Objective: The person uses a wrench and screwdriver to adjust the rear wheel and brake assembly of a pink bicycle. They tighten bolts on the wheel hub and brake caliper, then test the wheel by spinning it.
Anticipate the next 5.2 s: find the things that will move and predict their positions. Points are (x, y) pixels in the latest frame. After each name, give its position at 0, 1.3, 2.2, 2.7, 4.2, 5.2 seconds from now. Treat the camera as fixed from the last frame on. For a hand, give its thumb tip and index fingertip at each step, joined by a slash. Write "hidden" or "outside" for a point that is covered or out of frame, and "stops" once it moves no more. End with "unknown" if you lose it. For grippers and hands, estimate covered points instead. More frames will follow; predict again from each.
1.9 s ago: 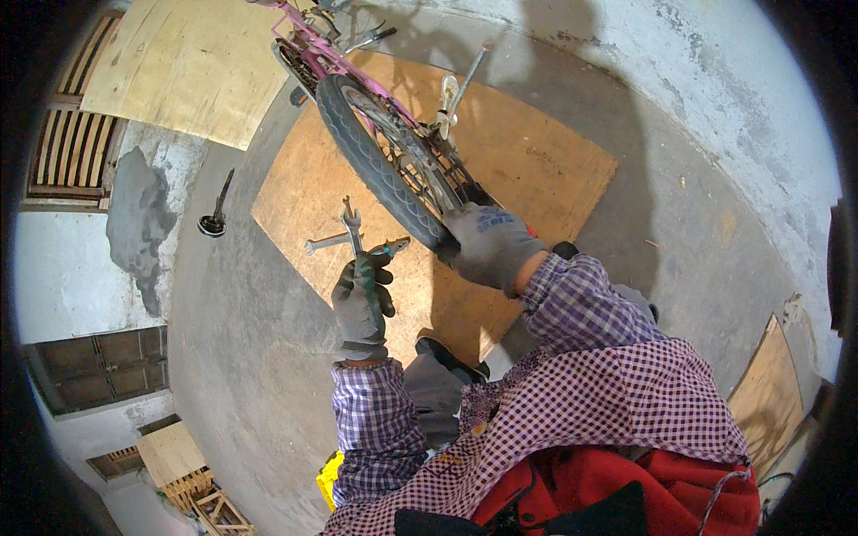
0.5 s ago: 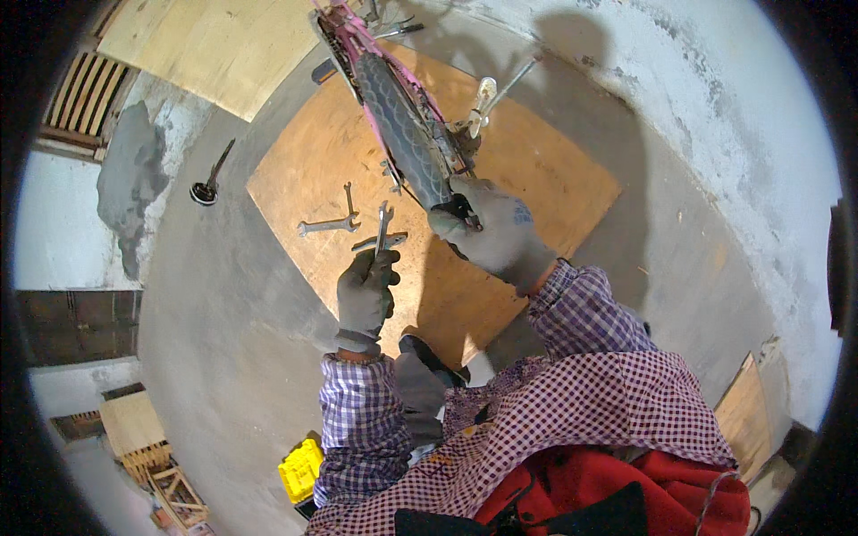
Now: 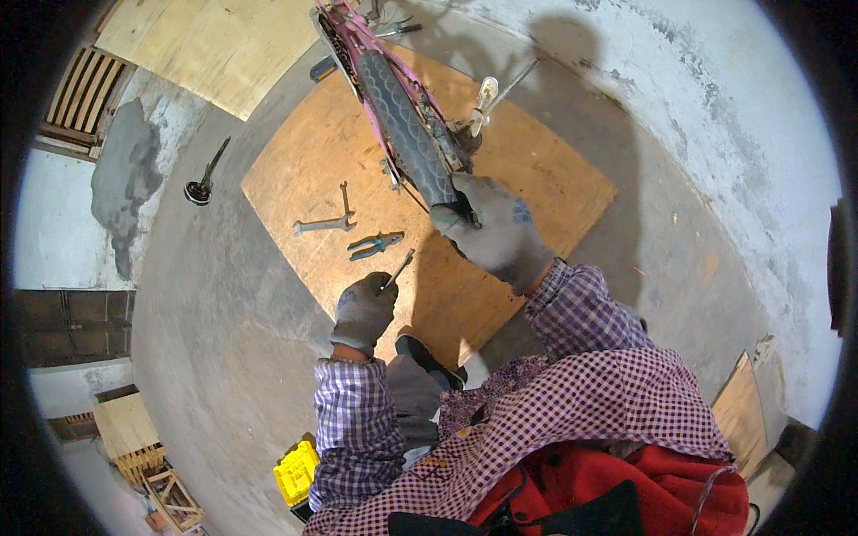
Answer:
small silver wrench: (397, 272) (365, 300) stops
teal-handled pliers: (377, 244) (377, 244) (377, 244) (375, 238) (453, 415) (343, 281)
red-handled screwdriver: (515, 240) (515, 240) (515, 240) hidden (482, 484) (375, 313)
left hand: (393, 282)/(389, 282) (306, 251)/(302, 245) (316, 271)/(317, 274) (351, 242)/(351, 235) outside (369, 283)/(362, 271)
right hand: (439, 215)/(451, 189) (498, 186)/(495, 179) (499, 257)/(510, 251) (470, 221)/(479, 216) outside (554, 288)/(560, 290)

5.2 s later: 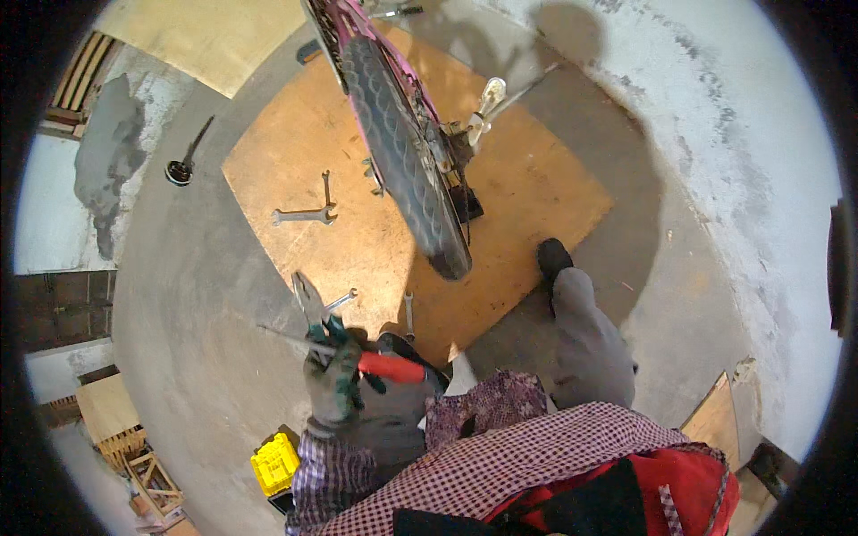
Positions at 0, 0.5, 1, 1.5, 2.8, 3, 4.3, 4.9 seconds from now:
teal-handled pliers: (315, 311) (289, 224) (350, 395) (668, 529) outside hidden (347, 60) (335, 67)
red-handled screwdriver: (351, 358) (303, 232) (424, 461) hidden hidden hidden outside outside
left hand: (344, 346)/(335, 326) (306, 235)/(304, 229) (408, 423)/(382, 394) (689, 525)/(685, 513) outside outside (345, 69)/(353, 72) (332, 65)/(343, 68)
right hand: (550, 322)/(556, 323) (559, 279)/(565, 283) (671, 286)/(670, 285) (668, 531)/(680, 493) (771, 428)/(771, 414) (796, 398)/(794, 382) (534, 8)/(531, 10) (530, 9)/(525, 9)

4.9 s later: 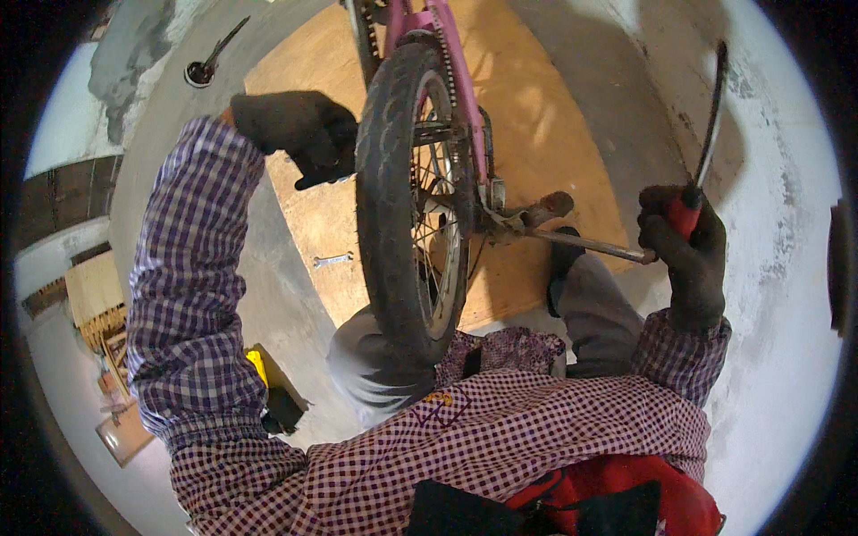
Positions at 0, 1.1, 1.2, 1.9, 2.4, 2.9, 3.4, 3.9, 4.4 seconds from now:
teal-handled pliers: (335, 167) (357, 171) (355, 173) (355, 167) (344, 174) (441, 137) (358, 156) (379, 159) (425, 177)
red-handled screwdriver: (694, 188) (669, 197) (669, 195) (661, 201) (634, 199) (726, 213) (628, 191) (614, 192) (585, 198)
left hand: (332, 165)/(351, 153) (358, 149)/(363, 140) (356, 140)/(364, 121) (334, 143)/(343, 128) (329, 154)/(332, 134) (407, 148)/(440, 76) (330, 155)/(348, 112) (378, 166)/(380, 129) (371, 191)/(359, 168)
right hand: (655, 223)/(652, 196) (626, 233)/(628, 203) (626, 234)/(626, 204) (619, 238)/(621, 209) (597, 239)/(600, 206) (701, 242)/(691, 216) (596, 231)/(598, 200) (623, 224)/(621, 204) (613, 219)/(604, 203)

